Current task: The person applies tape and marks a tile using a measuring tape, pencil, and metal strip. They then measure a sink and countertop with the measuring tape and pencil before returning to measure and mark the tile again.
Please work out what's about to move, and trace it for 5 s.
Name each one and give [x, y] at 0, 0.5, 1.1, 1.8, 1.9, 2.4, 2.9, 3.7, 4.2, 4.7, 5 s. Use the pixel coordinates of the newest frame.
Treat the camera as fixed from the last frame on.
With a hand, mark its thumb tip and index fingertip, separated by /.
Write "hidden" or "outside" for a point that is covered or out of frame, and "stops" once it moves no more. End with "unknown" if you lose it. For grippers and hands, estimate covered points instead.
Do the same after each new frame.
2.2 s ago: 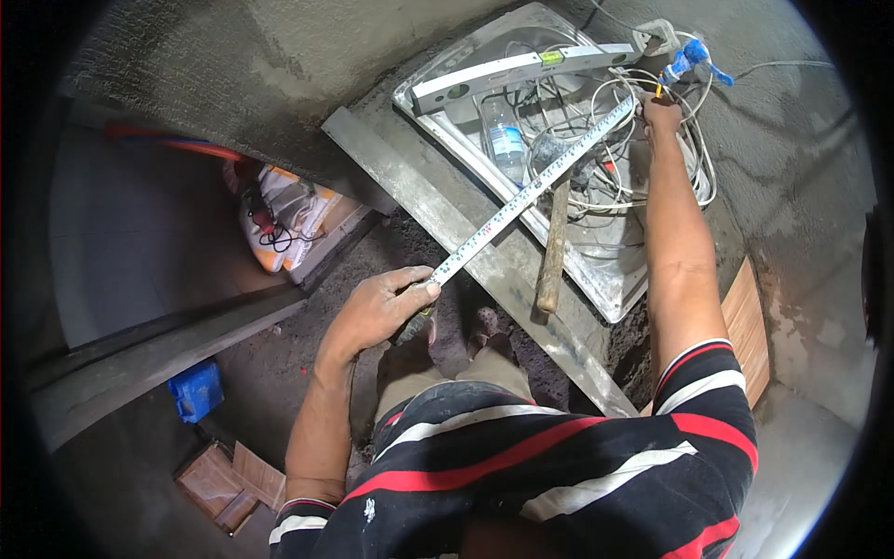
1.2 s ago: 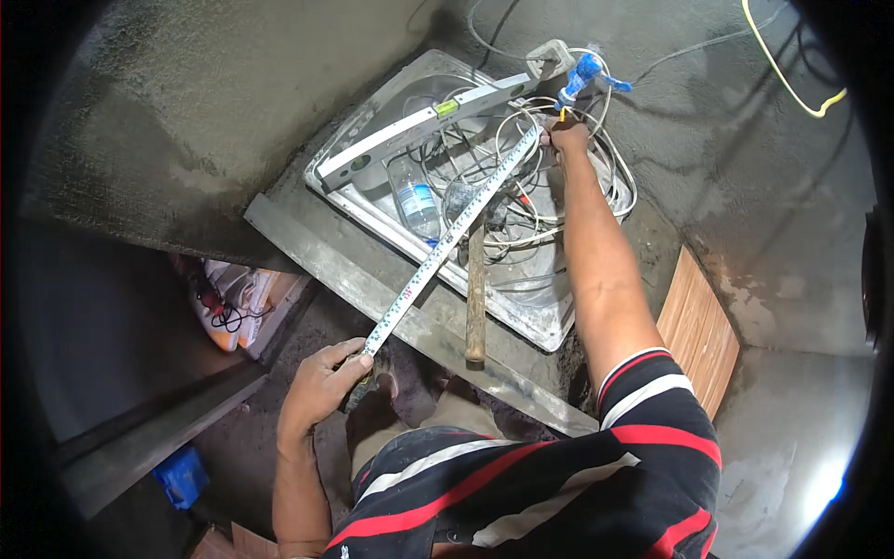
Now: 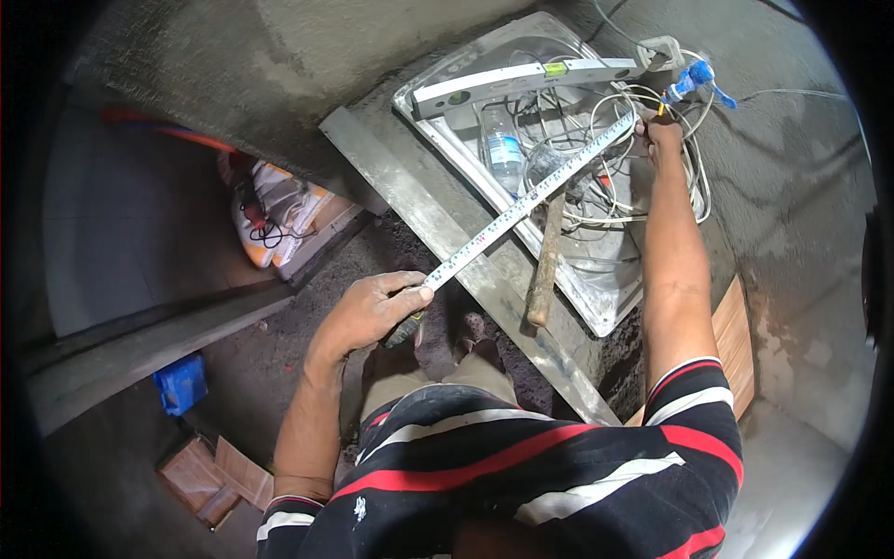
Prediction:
tape measure with black and yellow case: [405, 324] [398, 324] [403, 309] [401, 308] [407, 302] [410, 304] [358, 318] [339, 328] [374, 308] [388, 308] [390, 307]
yellow pencil: [662, 109] [654, 114] [657, 113] [646, 112] [664, 118] [659, 113] [648, 120] [686, 198] [657, 157] [647, 135] [644, 124]
left hand: [427, 295]/[426, 288] [426, 301]/[420, 282] [431, 307]/[415, 279] [429, 303]/[417, 282] [432, 301]/[421, 281] [432, 295]/[423, 284] [379, 302]/[379, 296] [353, 298]/[363, 300] [393, 273]/[391, 284] [406, 275]/[409, 282] [409, 274]/[410, 282]
right hand: [647, 116]/[637, 109] [633, 123]/[638, 123] [638, 121]/[636, 117] [636, 118]/[635, 117] [636, 122]/[637, 119] [644, 113]/[641, 119] [633, 121]/[629, 133] [674, 201]/[667, 208] [644, 161]/[639, 171] [635, 139]/[627, 146] [632, 127]/[624, 135]

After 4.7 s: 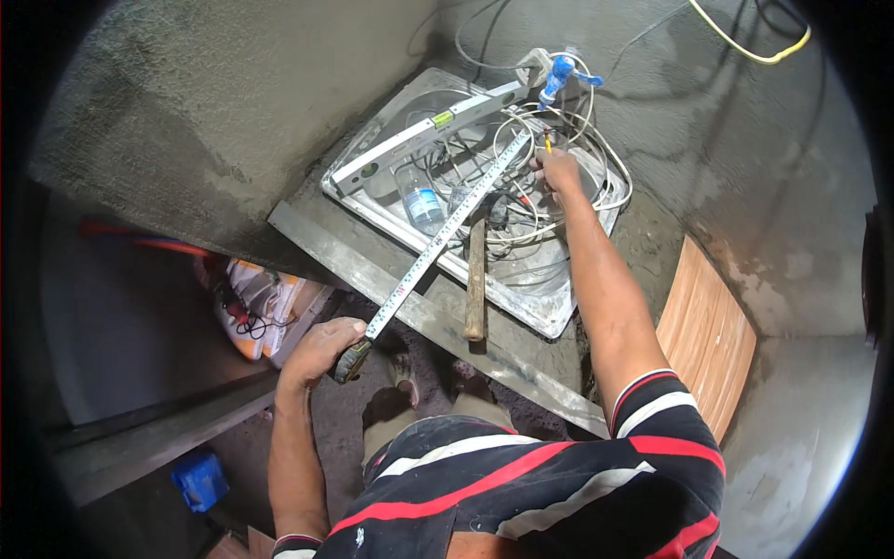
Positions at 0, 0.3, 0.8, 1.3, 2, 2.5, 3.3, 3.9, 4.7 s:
tape measure with black and yellow case: [352, 359] [354, 358] [362, 351] [371, 348] [370, 350] [361, 352] [325, 369] [309, 456] [512, 446]
yellow pencil: [549, 144] [542, 136] [544, 134] [540, 134] [538, 132] [534, 134] [537, 137] [562, 214] [549, 428]
left hand: [359, 327]/[366, 334] [361, 326]/[367, 334] [372, 315]/[378, 323] [373, 314]/[379, 322] [371, 316]/[381, 319] [370, 320]/[380, 325] [329, 340]/[338, 347] [299, 435]/[313, 429] [521, 454]/[518, 420]
right hand: [538, 152]/[535, 161] [532, 143]/[528, 152] [534, 141]/[531, 149] [523, 141]/[529, 149] [522, 140]/[528, 147] [519, 143]/[524, 150] [522, 138]/[523, 151] [561, 225]/[561, 227] [528, 430]/[518, 421]

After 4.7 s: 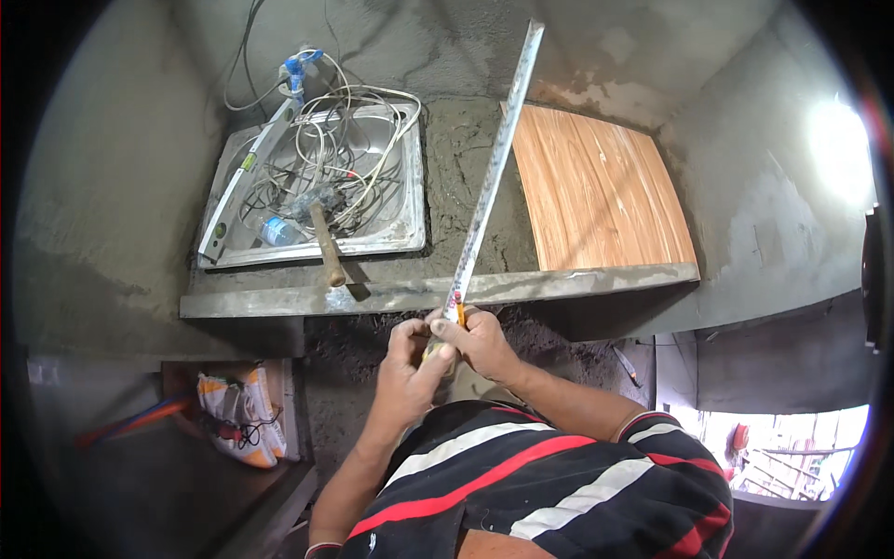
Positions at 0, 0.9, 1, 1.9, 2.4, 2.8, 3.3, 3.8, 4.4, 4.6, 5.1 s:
tape measure with black and yellow case: [439, 349] [627, 200] [619, 189] [604, 163] [602, 156] [597, 152] [596, 151] [607, 153] [635, 174] [634, 179] [632, 182]
yellow pencil: [461, 313] [611, 165] [599, 158] [582, 138] [578, 133] [574, 129] [574, 129] [585, 130] [613, 147] [603, 155] [606, 151]
left hand: [444, 347]/[426, 324] [397, 408]/[377, 399] [400, 415]/[383, 411] [418, 421]/[404, 423] [421, 427]/[412, 428] [420, 433]/[412, 433] [421, 427]/[409, 429] [425, 421]/[413, 424] [597, 376]/[597, 343] [699, 473]/[730, 393] [503, 462]/[514, 428]
right hand: [439, 324]/[432, 326] [606, 175]/[613, 182] [599, 166]/[605, 173] [582, 145]/[584, 147] [581, 139]/[585, 144] [576, 138]/[580, 141] [575, 137]/[580, 140] [586, 138]/[590, 141] [610, 156]/[614, 159] [606, 167]/[609, 169] [604, 161]/[611, 166]

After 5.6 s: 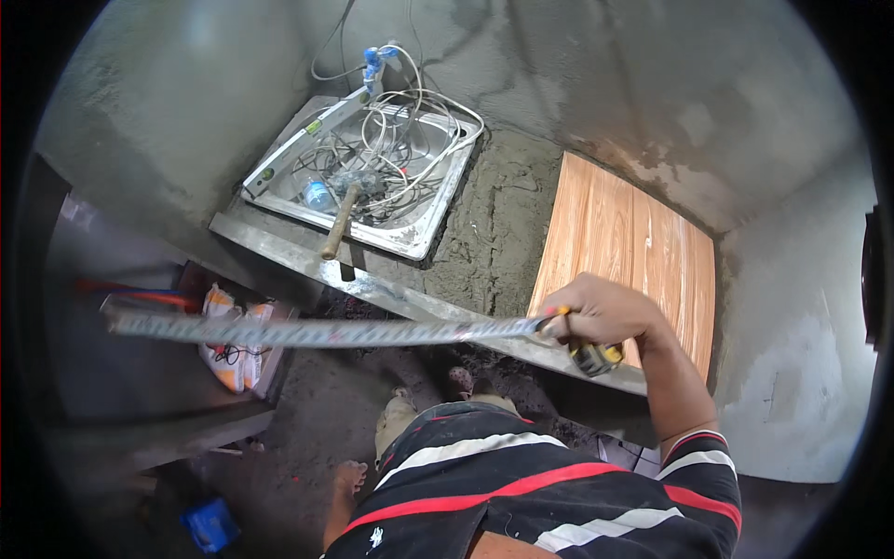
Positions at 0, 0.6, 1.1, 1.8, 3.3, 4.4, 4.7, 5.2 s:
tape measure with black and yellow case: [595, 356] [422, 428] [297, 447] [206, 442] outside outside outside outside
yellow pencil: [562, 312] [389, 409] [275, 448] [201, 453] outside outside outside outside
left hand: [366, 465]/[366, 469] [360, 458]/[362, 461] [371, 530]/[374, 530] [373, 520]/[383, 517] outside outside outside outside
right hand: [552, 332]/[548, 336] [391, 430]/[399, 428] [284, 457]/[290, 450] [206, 454]/[211, 450] outside outside outside outside

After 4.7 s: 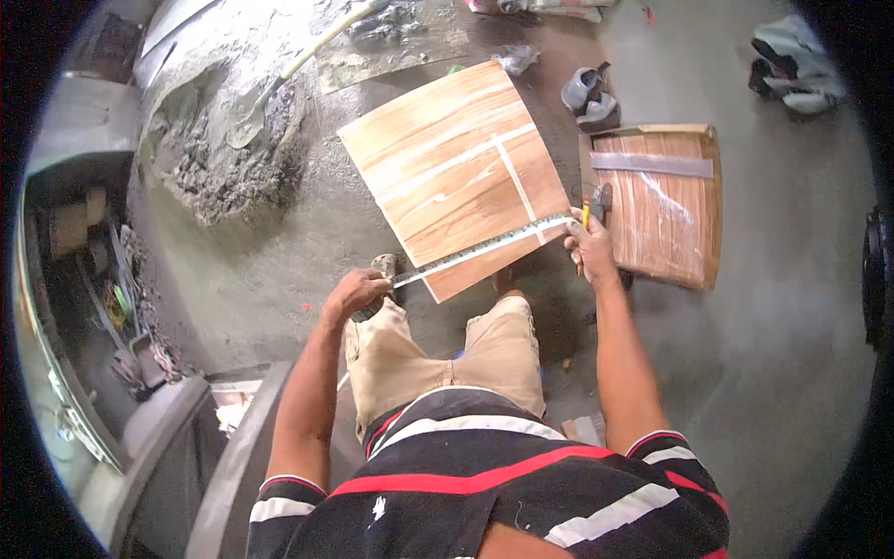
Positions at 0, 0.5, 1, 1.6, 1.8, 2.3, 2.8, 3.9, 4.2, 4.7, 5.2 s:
tape measure with black and yellow case: [369, 300] [375, 259] [375, 230] [364, 234] [364, 231] [365, 229] [366, 229] [367, 230] [365, 231] [365, 231] [386, 252]
yellow pencil: [584, 224] [556, 153] [554, 125] [547, 124] [556, 118] [439, 159] [418, 171] [417, 171] [417, 173] [418, 173] [477, 162]
left hand: [386, 285]/[382, 288] [386, 243]/[381, 249] [378, 212]/[372, 217] [376, 214]/[375, 214] [377, 212]/[378, 212] [377, 213]/[379, 213] [377, 213]/[379, 212] [378, 212]/[378, 211] [377, 213]/[377, 212] [377, 212]/[378, 212] [399, 232]/[400, 234]
right hand: [566, 223]/[566, 212] [548, 146]/[547, 147] [547, 132]/[546, 134] [544, 128]/[543, 133] [549, 123]/[550, 127] [426, 163]/[423, 167] [405, 183]/[407, 182] [404, 183]/[405, 183] [404, 184]/[405, 183] [404, 184]/[406, 183] [467, 162]/[464, 167]

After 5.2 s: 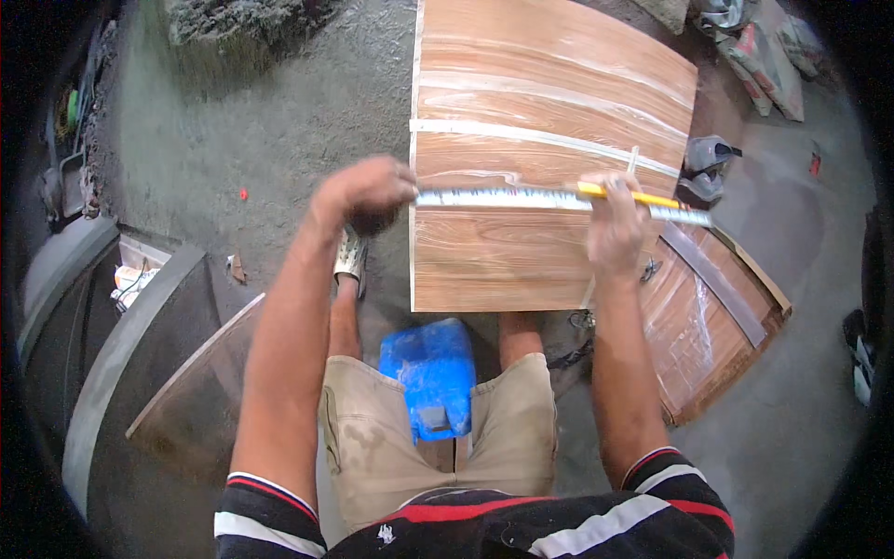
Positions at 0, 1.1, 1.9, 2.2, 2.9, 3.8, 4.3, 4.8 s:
tape measure with black and yellow case: [374, 215] [378, 318] [377, 309] [376, 311] [377, 314] [375, 315] [386, 338] [394, 343]
yellow pencil: [629, 196] [575, 373] [489, 300] [478, 302] [478, 303] [476, 304] [501, 304] [480, 312]
left hand: [414, 197]/[412, 194] [408, 304]/[400, 298] [403, 305]/[403, 300] [402, 306]/[405, 298] [401, 308]/[410, 295] [403, 308]/[407, 296] [405, 333]/[413, 303] [418, 330]/[416, 305]
right hand: [612, 181]/[601, 184] [562, 380]/[556, 383] [464, 302]/[465, 298] [453, 304]/[456, 301] [452, 305]/[454, 302] [450, 304]/[454, 303] [466, 300]/[468, 297] [451, 307]/[454, 307]

